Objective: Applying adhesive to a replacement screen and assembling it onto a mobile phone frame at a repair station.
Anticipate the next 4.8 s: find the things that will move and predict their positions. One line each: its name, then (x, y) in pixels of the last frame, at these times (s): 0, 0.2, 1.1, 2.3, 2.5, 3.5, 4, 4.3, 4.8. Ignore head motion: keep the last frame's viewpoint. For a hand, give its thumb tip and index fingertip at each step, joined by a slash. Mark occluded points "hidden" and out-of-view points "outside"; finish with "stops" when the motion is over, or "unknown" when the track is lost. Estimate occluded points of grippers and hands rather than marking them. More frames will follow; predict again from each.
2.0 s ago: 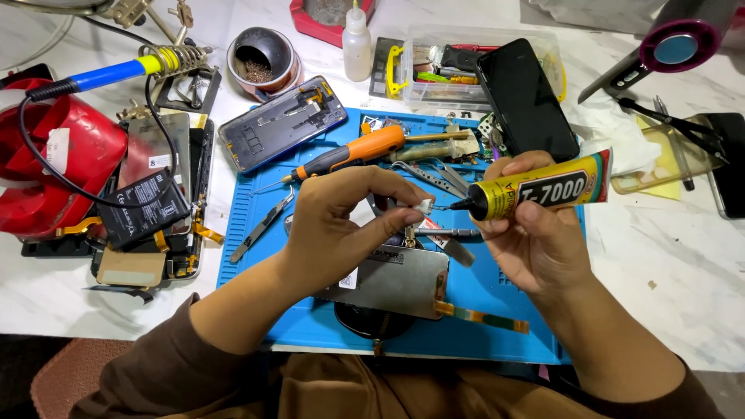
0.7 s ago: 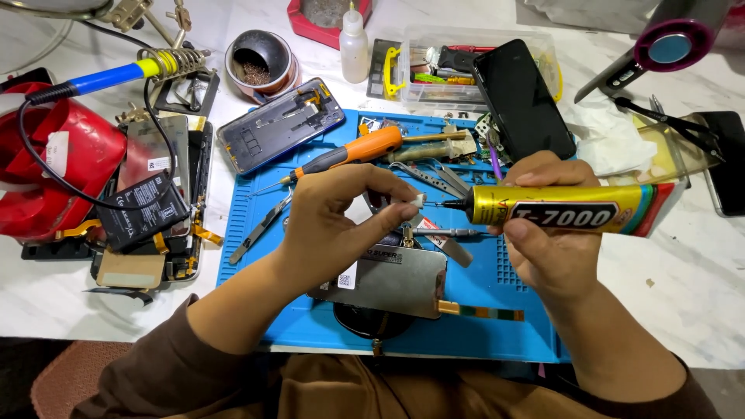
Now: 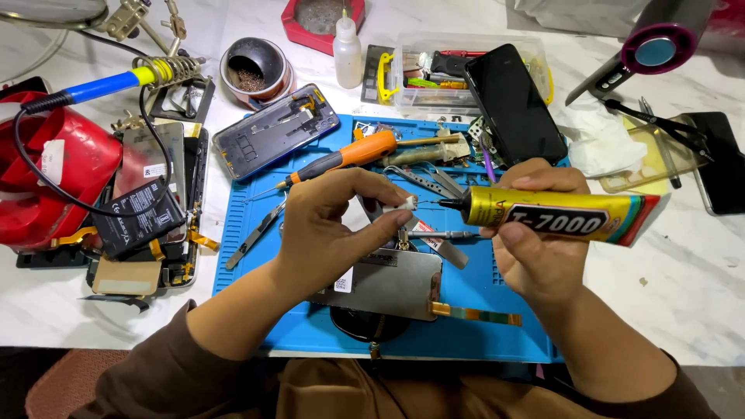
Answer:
yellow T-7000 glue tube: (552, 215) (547, 202) (547, 204) (514, 213) (523, 208) (502, 195) (509, 164) (469, 185) (481, 194)
small white glue cap: (409, 204) (411, 206) (412, 209) (413, 214) (413, 208) (410, 207) (473, 239) (501, 246) hidden
left hand: (408, 212)/(402, 204) (410, 214)/(401, 207) (411, 218)/(405, 210) (404, 201)/(390, 228) (425, 244)/(412, 163) (411, 212)/(411, 211) (372, 202)/(354, 188) (368, 218)/(353, 188) (394, 229)/(376, 206)
right hand: (505, 224)/(523, 188) (509, 217)/(519, 182) (507, 221)/(517, 185) (466, 221)/(476, 191) (473, 218)/(487, 188) (463, 211)/(469, 182) (484, 189)/(502, 141) (473, 205)/(483, 156) (421, 270)/(412, 209)

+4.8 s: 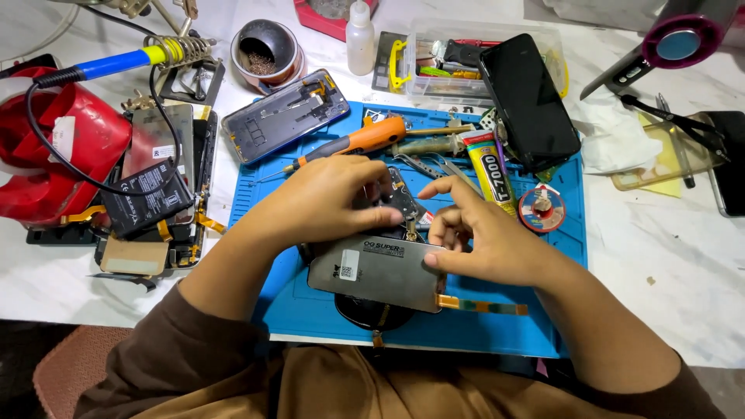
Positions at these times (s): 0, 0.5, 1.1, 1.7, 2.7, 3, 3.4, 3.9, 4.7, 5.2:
replacement phone screen with flex cable: (378, 271) (381, 269) (511, 164) (451, 223) (452, 218) (362, 172) (435, 256) (661, 177) (687, 153) (681, 153)
phone frame: (393, 201) (393, 201) (393, 201) (393, 201) (393, 201) (393, 201) (393, 201) (379, 200) (358, 175) (366, 202)
left hand: (401, 217)/(383, 194) (394, 249)/(406, 177) (389, 163)/(388, 152) (403, 232)/(448, 165) (377, 189)/(376, 183) (382, 220)/(377, 198) (398, 306)/(428, 286) (355, 229)/(351, 191) (360, 159)/(361, 86) (372, 187)/(410, 150)
right hand: (426, 260)/(419, 198) (435, 262)/(423, 195) (507, 229)/(575, 281) (512, 265)/(535, 273) (529, 228)/(616, 252) (445, 219)/(492, 213) (447, 237)/(460, 238) (571, 163)/(720, 165) (601, 159)/outside (585, 158)/(722, 149)

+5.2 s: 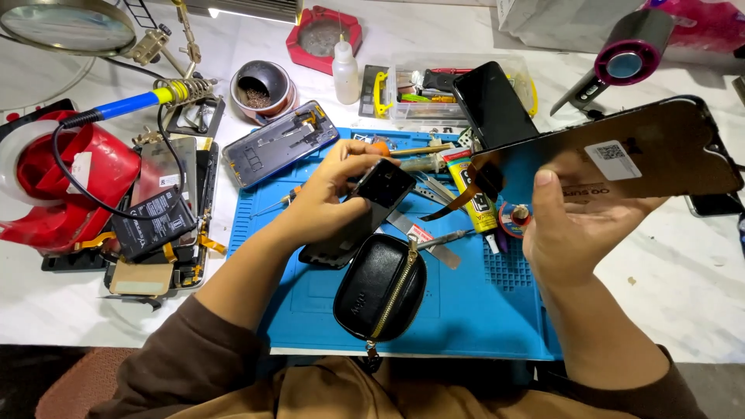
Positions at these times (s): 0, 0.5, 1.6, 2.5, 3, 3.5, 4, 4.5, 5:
replacement phone screen with flex cable: (611, 154) (612, 154) (593, 153) (615, 157) (619, 160) (623, 155) (547, 189) (477, 210) (463, 207)
phone frame: (357, 214) (354, 215) (378, 175) (374, 218) (388, 241) (373, 244) (377, 239) (376, 245) (371, 244)
left hand: (362, 200)/(394, 166) (370, 185)/(376, 134) (411, 221)/(367, 126) (413, 275)/(377, 178) (418, 305)/(391, 199) (409, 310)/(371, 199) (429, 289)/(371, 197) (431, 283)/(383, 194) (430, 276)/(379, 191)
right hand: (549, 165)/(659, 151) (549, 164)/(661, 149) (544, 163)/(644, 145) (565, 162)/(666, 151) (568, 165)/(666, 154) (575, 156)/(673, 147) (504, 190)/(561, 179) (448, 214)/(453, 213) (439, 211)/(440, 209)

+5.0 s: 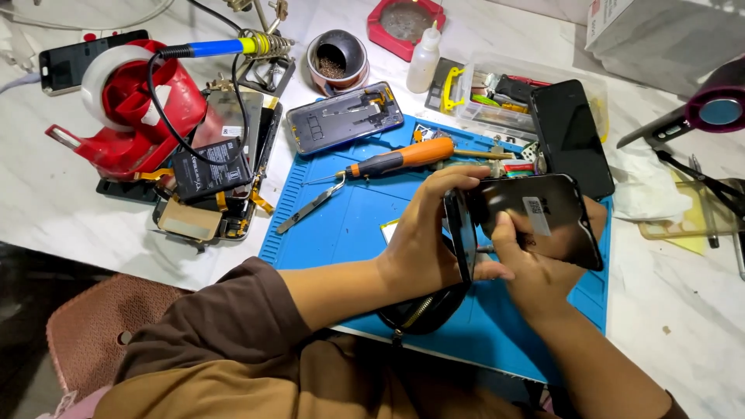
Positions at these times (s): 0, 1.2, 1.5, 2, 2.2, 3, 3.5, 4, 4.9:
replacement phone screen with flex cable: (533, 219) (485, 213) (477, 191) (477, 185) (483, 174) (452, 182) (457, 179) (451, 173) (462, 194)
phone frame: (461, 235) (453, 209) (448, 199) (448, 199) (457, 194) (425, 166) (429, 168) (428, 167) (448, 191)
left hand: (504, 279)/(472, 184) (505, 246)/(461, 171) (502, 246)/(469, 161) (486, 243)/(464, 155) (483, 245)/(463, 148) (473, 226)/(453, 142) (477, 231)/(459, 139) (471, 225)/(455, 141) (491, 245)/(461, 123)
right hand: (507, 218)/(506, 216) (469, 219)/(534, 182) (488, 259)/(518, 170) (493, 262)/(514, 185) (489, 257)/(517, 176) (468, 258)/(504, 184) (462, 253)/(504, 189) (451, 250)/(497, 177) (464, 228)/(501, 186)

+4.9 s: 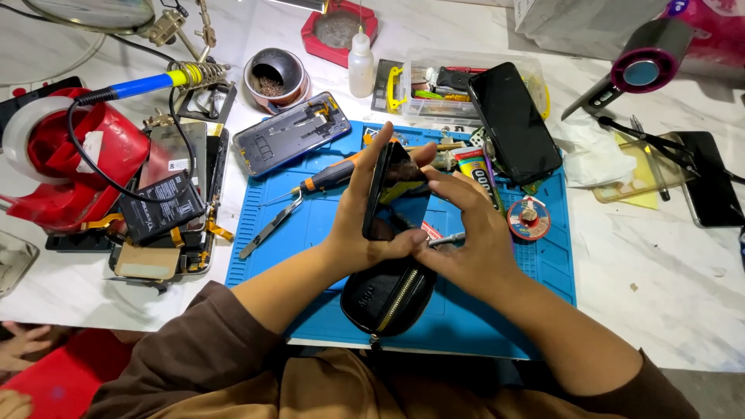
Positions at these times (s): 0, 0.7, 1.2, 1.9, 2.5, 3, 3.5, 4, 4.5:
replacement phone screen with flex cable: (398, 192) (417, 180) (417, 172) (427, 171) (422, 169) (408, 179) (421, 163) (462, 134) (434, 133)
phone frame: (384, 192) (415, 180) (417, 170) (427, 167) (423, 162) (409, 179) (421, 164) (462, 134) (434, 133)
left hand: (431, 238)/(383, 124) (385, 181)/(313, 117) (383, 174)/(332, 119) (365, 152)/(322, 101) (359, 154)/(318, 120) (368, 161)/(334, 137) (375, 175)/(341, 104) (434, 195)/(414, 131) (426, 191)/(398, 140)
right hand: (409, 225)/(433, 178) (440, 196)/(452, 179) (443, 187)/(465, 155) (491, 178)/(492, 168) (485, 182)/(488, 168) (449, 202)/(459, 181) (465, 181)/(483, 175) (483, 181)/(490, 179) (450, 191)/(463, 171)

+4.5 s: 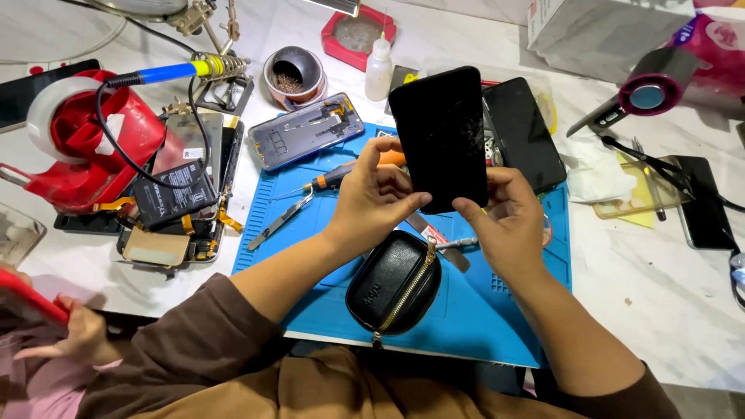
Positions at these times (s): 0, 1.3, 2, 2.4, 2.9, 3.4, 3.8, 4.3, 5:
phone frame: (442, 140) (414, 156) (437, 171) (435, 173) (358, 204) (365, 234) (352, 276) (352, 276) hidden
smartphone in red case: (33, 298) (33, 298) (33, 298) (33, 298) (33, 298) (143, 402) (275, 326) (401, 173) (405, 176)
left hand: (430, 195)/(406, 144) (409, 177)/(394, 153) (422, 197)/(388, 117) (420, 188)/(391, 124) (399, 200)/(365, 121) (402, 184)/(385, 183) (392, 177)/(422, 173) (349, 146)/(431, 189) (352, 160)/(429, 183)
right hand: (454, 196)/(468, 178) (424, 222)/(435, 196) (468, 189)/(464, 198) (472, 185)/(467, 194) (358, 293)/(326, 286) outside/(177, 400) (334, 325)/(323, 293) (428, 198)/(457, 129) (420, 197)/(423, 160)

